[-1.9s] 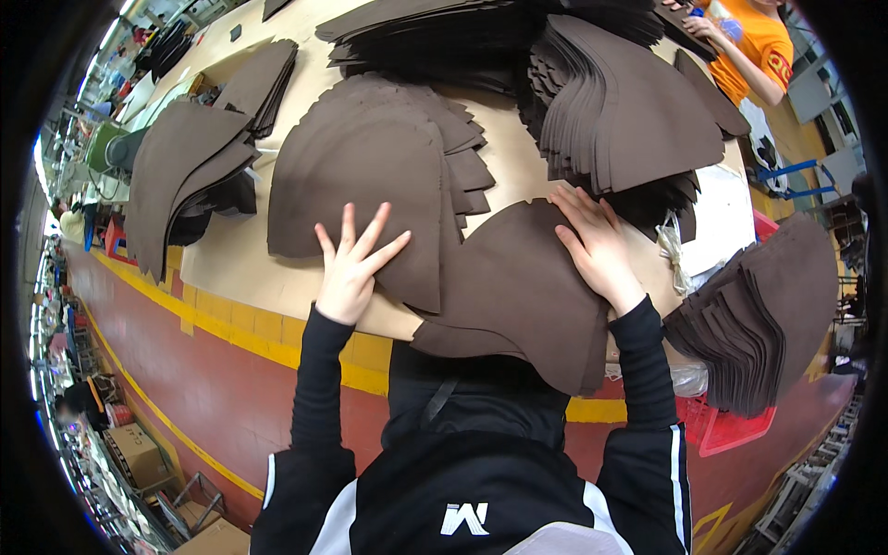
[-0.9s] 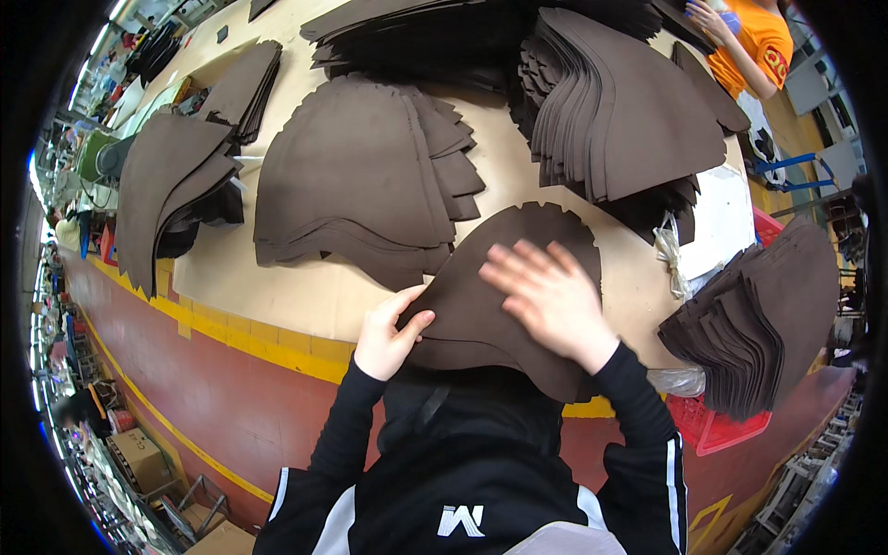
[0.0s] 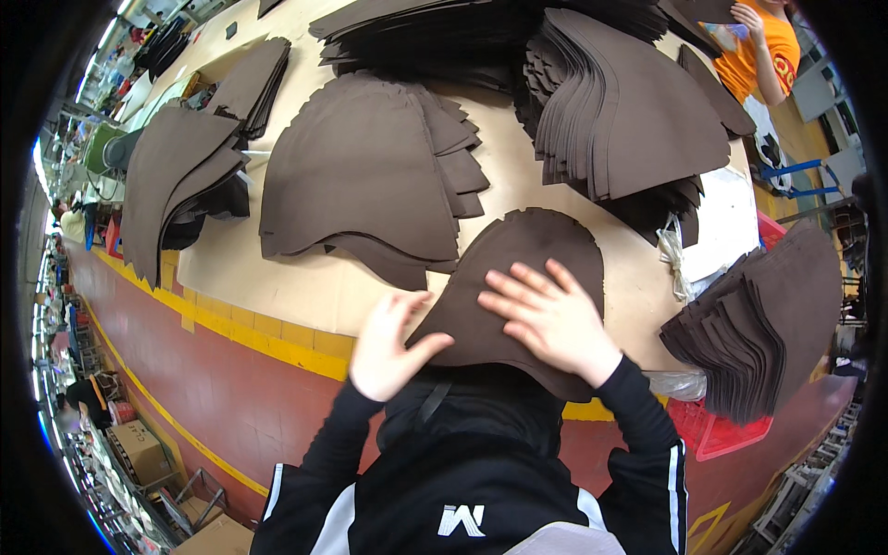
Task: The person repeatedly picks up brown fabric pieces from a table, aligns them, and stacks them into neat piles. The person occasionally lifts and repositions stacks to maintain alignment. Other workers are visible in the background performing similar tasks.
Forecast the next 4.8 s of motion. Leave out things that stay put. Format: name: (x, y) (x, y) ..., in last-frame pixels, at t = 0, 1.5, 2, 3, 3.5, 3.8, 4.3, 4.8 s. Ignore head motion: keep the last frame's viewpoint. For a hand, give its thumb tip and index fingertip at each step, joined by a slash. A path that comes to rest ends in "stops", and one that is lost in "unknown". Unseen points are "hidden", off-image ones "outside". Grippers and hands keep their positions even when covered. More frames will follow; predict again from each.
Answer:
brown fabric piece: hidden (524, 297) (395, 183) hidden hidden hidden hidden hidden
brown fabric piece: hidden hidden (534, 287) (365, 188) (344, 171) (344, 171) hidden hidden
brown fabric piece: hidden hidden hidden (524, 293) (523, 286) (528, 283) (402, 233) (376, 215)
left hand: (446, 343)/(426, 299) (447, 339)/(436, 309) (275, 226)/(267, 205) (268, 254)/(257, 238) (454, 334)/(434, 287) (453, 329)/(445, 297) (289, 252)/(292, 229) (460, 343)/(468, 304)
right hand: (508, 328)/(484, 296) (577, 239)/(570, 202) (496, 391)/(472, 353) (603, 297)/(598, 271) (536, 249)/(516, 216) (574, 214)/(562, 186) (551, 350)/(542, 309) (534, 258)/(518, 221)

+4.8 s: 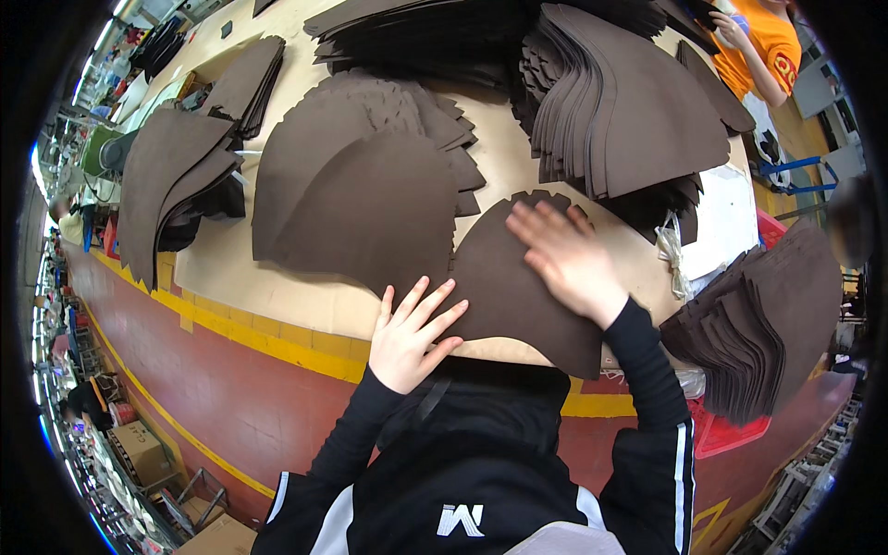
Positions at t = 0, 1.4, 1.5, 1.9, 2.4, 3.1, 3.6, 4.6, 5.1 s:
stack of brown fabric pieces: (361, 160) (361, 160) (361, 160) (361, 160) (401, 177) (428, 167) (433, 241) (427, 222) (336, 211)
brown fabric piece: (524, 284) (459, 258) (363, 159) (353, 195) hidden hidden hidden hidden hidden
left hand: (457, 343)/(465, 304) (343, 274)/(356, 253) (303, 255)/(321, 230) (299, 249)/(293, 222) (333, 232)/(306, 202) (347, 202)/(330, 172) (348, 234)/(351, 215) (355, 294)/(335, 214) (318, 263)/(307, 224)
right hand: (531, 258)/(514, 220) (539, 342)/(516, 304) (540, 351)/(517, 310) (530, 234)/(506, 215) (430, 209)/(441, 161) (435, 123)/(464, 81) (462, 226)/(483, 181) (490, 278)/(516, 155) (417, 285)/(389, 198)

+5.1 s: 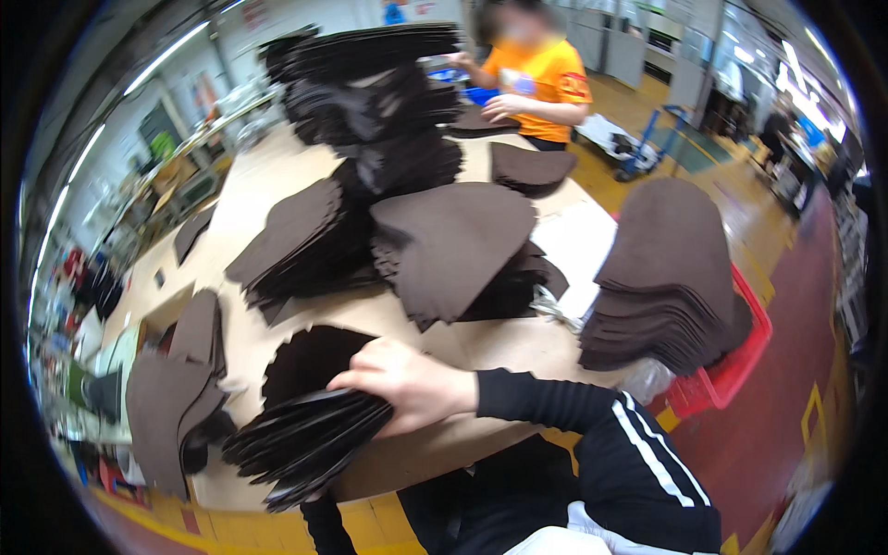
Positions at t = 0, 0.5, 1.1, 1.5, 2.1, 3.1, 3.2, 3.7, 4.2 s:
stack of brown fabric pieces: (312, 416) (287, 407) (308, 455) (541, 387) (774, 292) (752, 323) (750, 333) stops
left hand: (315, 457)/(294, 431) (312, 462)/(282, 438) (301, 455)/(269, 429) (289, 438)/(359, 378) (345, 362)/(357, 351) (390, 413)/(400, 401) (387, 426)/(398, 414) (393, 436)/(404, 425) (384, 430)/(394, 419)
right hand: (383, 433)/(337, 383) (365, 417)/(320, 342) (396, 468)/(373, 414) (653, 389)/(620, 365) (773, 333)/(763, 323) (759, 347)/(764, 352) (785, 327)/(790, 325) (712, 331)/(720, 269) (742, 306)/(715, 235)

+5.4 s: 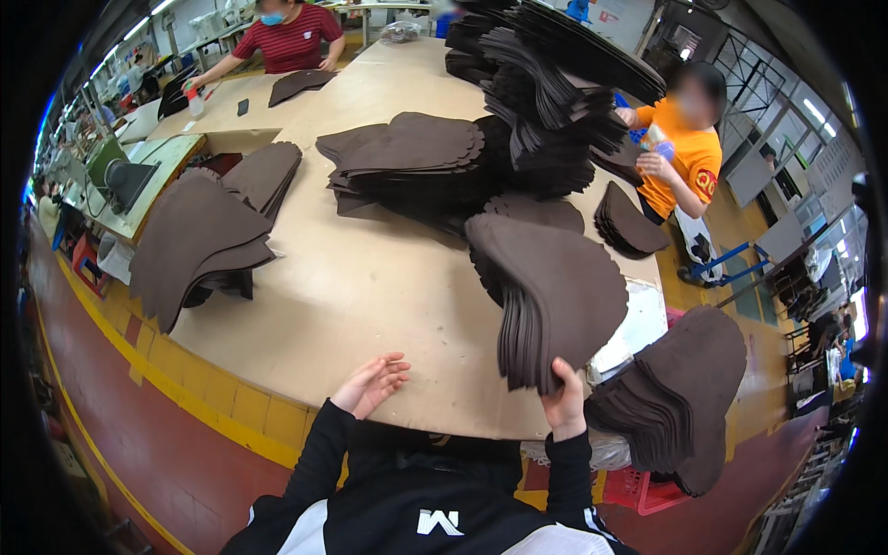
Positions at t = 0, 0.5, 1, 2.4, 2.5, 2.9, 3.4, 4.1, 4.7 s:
stack of brown fabric pieces: (548, 294) (524, 340) (466, 331) (451, 373) (458, 346) (447, 370) stops
brown fabric piece: hidden hidden hidden hidden hidden (452, 366) (445, 365) (437, 363) (344, 290)
left hand: (381, 359)/(401, 355) (428, 308)/(427, 289) (385, 373)/(385, 320) (402, 383)/(395, 343) (404, 368)/(398, 342) (372, 367)/(367, 344) (388, 380)/(381, 354) (382, 371)/(375, 357) (273, 317)/(267, 307)
right hand: (558, 356)/(551, 339) (540, 390)/(542, 361) (495, 392)/(513, 351) (497, 383)/(515, 356) (500, 385)/(513, 364) (503, 419)/(529, 376) (478, 330)/(467, 304) (451, 340)/(433, 314) (460, 421)/(441, 390)

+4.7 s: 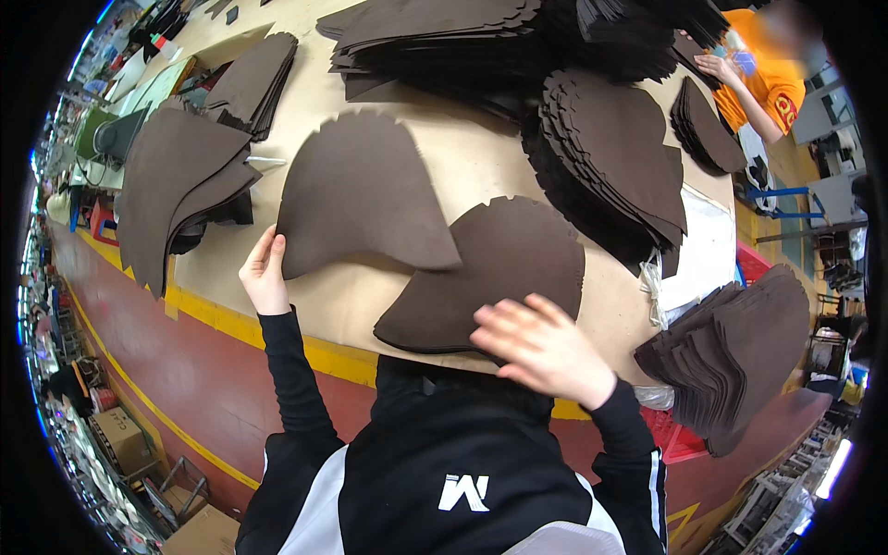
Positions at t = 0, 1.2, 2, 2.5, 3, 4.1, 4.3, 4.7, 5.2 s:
brown fabric piece: hidden (494, 288) (363, 179) (347, 187) hidden hidden hidden hidden hidden
brown fabric piece: hidden hidden (502, 282) (498, 287) (343, 182) hidden hidden hidden hidden
brown fabric piece: hidden hidden hidden hidden hidden (491, 288) (497, 289) (478, 272) (343, 185)
left hand: (281, 238)/(274, 225) (293, 241)/(281, 222) (287, 206)/(273, 187) (437, 303)/(421, 266) (275, 211)/(252, 190) (326, 244)/(315, 224) (439, 306)/(418, 265) (386, 250)/(376, 237) (405, 297)/(386, 258)
right hand: (504, 362)/(484, 326) (495, 306)/(474, 272) (513, 358)/(502, 330) (555, 228)/(551, 192) (493, 348)/(471, 317) (496, 298)/(478, 263) (534, 235)/(527, 197) (539, 339)/(534, 298) (524, 242)/(513, 205)

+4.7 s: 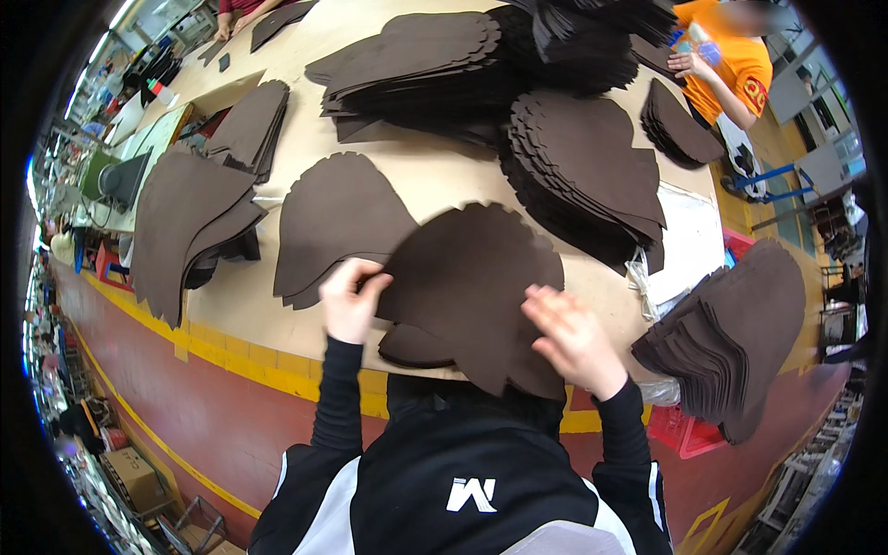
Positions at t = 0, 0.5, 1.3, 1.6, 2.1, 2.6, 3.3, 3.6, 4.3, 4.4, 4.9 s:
brown fabric piece: (469, 289) (339, 220) (339, 220) hidden hidden hidden hidden hidden hidden hidden hidden
brown fabric piece: hidden (487, 307) (486, 296) (340, 219) (339, 220) (339, 220) (342, 199) (361, 186) stops
left hand: (383, 277)/(373, 266) (404, 319)/(384, 284) (399, 288)/(396, 287) (268, 251)/(257, 244) (432, 326)/(409, 293) (402, 306)/(398, 296) (325, 281)/(293, 237) (362, 265)/(336, 234) (415, 322)/(413, 289) (408, 324)/(405, 297) (399, 310)/(398, 300)
right hand: (534, 345)/(524, 306) (510, 256)/(496, 223) (528, 355)/(518, 323) (481, 363)/(460, 332) (556, 263)/(558, 224) (567, 315)/(570, 280) (549, 329)/(566, 286) (577, 318)/(599, 276) (538, 310)/(571, 257) (536, 325)/(561, 270) (497, 280)/(487, 238)

